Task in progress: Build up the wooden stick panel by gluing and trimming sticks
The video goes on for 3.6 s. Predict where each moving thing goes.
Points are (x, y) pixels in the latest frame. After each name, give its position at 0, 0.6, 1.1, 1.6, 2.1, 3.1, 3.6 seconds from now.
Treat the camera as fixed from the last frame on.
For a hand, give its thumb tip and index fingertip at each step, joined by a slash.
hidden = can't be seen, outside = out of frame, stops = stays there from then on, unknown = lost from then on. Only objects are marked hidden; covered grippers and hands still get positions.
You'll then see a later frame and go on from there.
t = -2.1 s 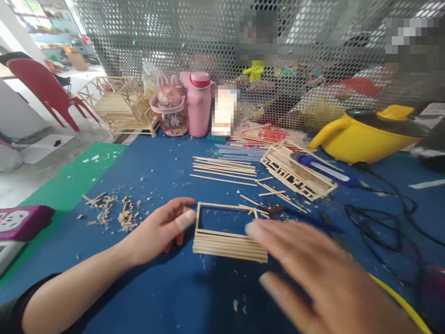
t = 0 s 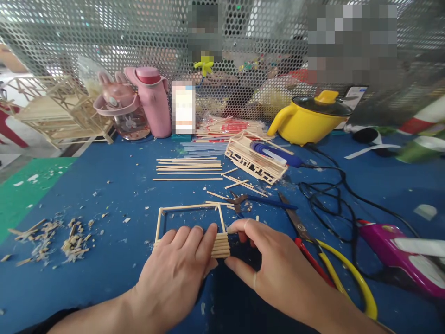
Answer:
left hand: (208, 254)/(216, 227) (210, 253)/(216, 225) (213, 251)/(215, 223) (212, 251)/(214, 225) (211, 252)/(216, 226) (196, 260)/(212, 236) (168, 273)/(191, 243)
right hand: (233, 255)/(229, 235) (229, 251)/(225, 237) (226, 246)/(223, 236) (227, 250)/(223, 240) (236, 257)/(238, 229) (226, 251)/(214, 234) (220, 253)/(209, 230)

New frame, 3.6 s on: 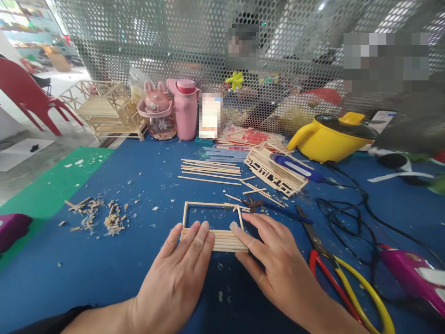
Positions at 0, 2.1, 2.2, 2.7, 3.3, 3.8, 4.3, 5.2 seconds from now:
wooden stick panel with frame: (213, 227) (210, 237) (210, 237) (210, 237) (209, 226) (215, 228) stops
left hand: (198, 257)/(217, 236) outside/(243, 312) outside/(234, 293) (190, 243)/(192, 253) (186, 254)/(175, 236) (248, 277)/(239, 224) (234, 249)/(242, 228) (170, 181)/(175, 178)
right hand: (241, 250)/(233, 228) outside/(202, 280) (222, 323)/(202, 273) (211, 280)/(193, 244) (196, 246)/(182, 226) (274, 200)/(273, 181) (269, 211)/(255, 201) (254, 196)/(243, 194)

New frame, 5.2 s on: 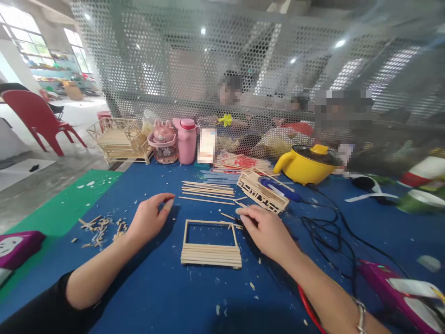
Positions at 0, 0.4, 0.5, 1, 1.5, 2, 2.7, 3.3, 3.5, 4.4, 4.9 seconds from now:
long thin wooden stick: (207, 201) (202, 197) (204, 195) (214, 240) (213, 243) (214, 243) (213, 243) (215, 241) (216, 240) (204, 243) (215, 221)
blue-handled cutting pliers: (253, 230) (253, 230) (253, 230) (253, 230) (253, 230) (253, 230) (253, 230) (253, 230) (253, 230) (253, 230) (271, 228)
left hand: (172, 200)/(176, 197) (170, 202)/(174, 198) (167, 205)/(170, 195) (189, 273)/(173, 214) (188, 268)/(185, 226) (188, 262)/(185, 226) (189, 260)/(190, 227) (188, 261)/(185, 225) (206, 252)/(206, 218) (217, 240)/(217, 257) (217, 222)/(214, 241)
right hand: (242, 212)/(233, 211) (213, 196)/(213, 189) (220, 195)/(218, 193) (246, 242)/(238, 239) (243, 242)/(236, 240) (243, 245)/(234, 243) (243, 245)/(237, 247) (245, 241)/(240, 246) (245, 241)/(240, 245) (263, 247)/(269, 244) (288, 243)/(284, 244)

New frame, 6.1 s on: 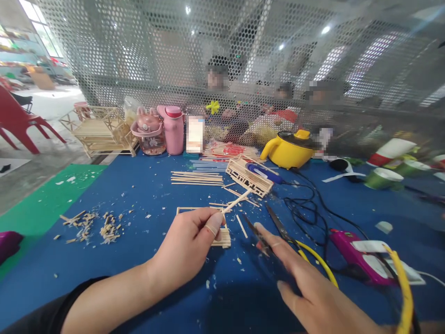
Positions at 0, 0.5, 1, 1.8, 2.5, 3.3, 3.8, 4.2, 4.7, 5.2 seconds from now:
wooden stick panel with frame: (202, 227) (202, 227) (202, 227) (202, 228) (200, 228) (198, 228) (197, 235) stops
long thin wooden stick: (217, 216) (225, 229) (225, 235) (198, 231) (199, 230) (199, 229) (200, 237) stops
blue-handled cutting pliers: (268, 250) (251, 251) (252, 258) (255, 217) (245, 211) stops
left hand: (222, 213)/(220, 235) (227, 229)/(224, 254) (229, 235)/(229, 257) (231, 258)/(217, 214) (219, 246)/(205, 239) (216, 246)/(213, 229) (214, 255)/(210, 239) (214, 254)/(216, 223) (172, 213)/(172, 212) (174, 238)/(160, 255)
right hand: (282, 276)/(260, 228) (267, 278)/(242, 230) (253, 274)/(234, 241) (250, 216)/(264, 201) (233, 227)/(221, 221) (227, 233)/(220, 218) (270, 223)/(265, 212) (270, 212)/(261, 213) (233, 220)/(222, 215) (230, 220)/(223, 214)

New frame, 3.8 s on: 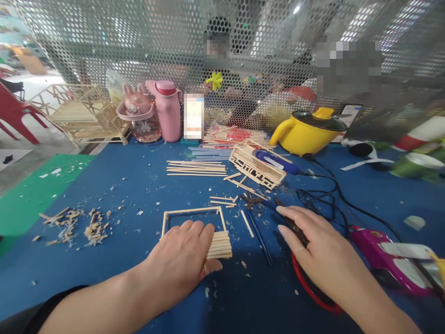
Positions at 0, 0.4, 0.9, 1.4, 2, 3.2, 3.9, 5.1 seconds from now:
left hand: (214, 258)/(210, 239) (214, 257)/(217, 221) (160, 214)/(163, 211) (166, 240)/(149, 261) (135, 214)/(133, 226) (207, 264)/(216, 238) (207, 266)/(213, 233) (169, 264)/(157, 230)
right hand: (282, 222)/(276, 207) (281, 207)/(270, 208) (237, 220)/(224, 212) (234, 219)/(225, 210) (236, 219)/(227, 208) (186, 245)/(166, 236) (165, 232)/(170, 247) (223, 271)/(231, 229)

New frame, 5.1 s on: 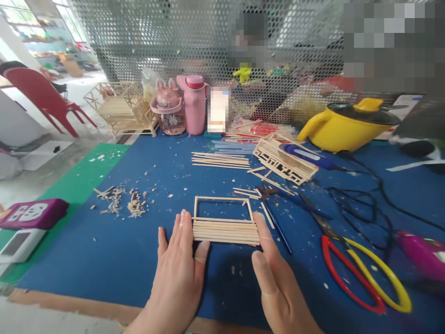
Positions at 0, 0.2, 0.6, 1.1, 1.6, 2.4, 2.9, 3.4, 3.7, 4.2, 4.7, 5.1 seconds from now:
wooden stick panel with frame: (225, 221) (224, 220) (227, 222) (226, 223) (229, 230) (225, 225) (225, 225) (226, 225) (225, 223) (225, 225) (223, 230) (222, 213)
left hand: (200, 241)/(189, 210) (197, 242)/(192, 212) (195, 239)/(196, 216) (198, 237)/(191, 213) (226, 251)/(224, 214) (245, 243)/(238, 229) (244, 241)/(237, 228) (243, 240)/(239, 225) (240, 240)/(236, 227) (242, 239)/(241, 211) (239, 239)/(232, 241) (235, 203)/(241, 205)
right hand: (253, 252)/(259, 218) (253, 252)/(257, 218) (250, 246)/(256, 217) (248, 244)/(250, 219) (247, 245)/(248, 221) (258, 260)/(264, 218) (304, 230)/(292, 213) (280, 205)/(285, 192) (318, 237)/(325, 241) (300, 245)/(289, 229) (277, 192)/(269, 197) (238, 220)/(234, 228)

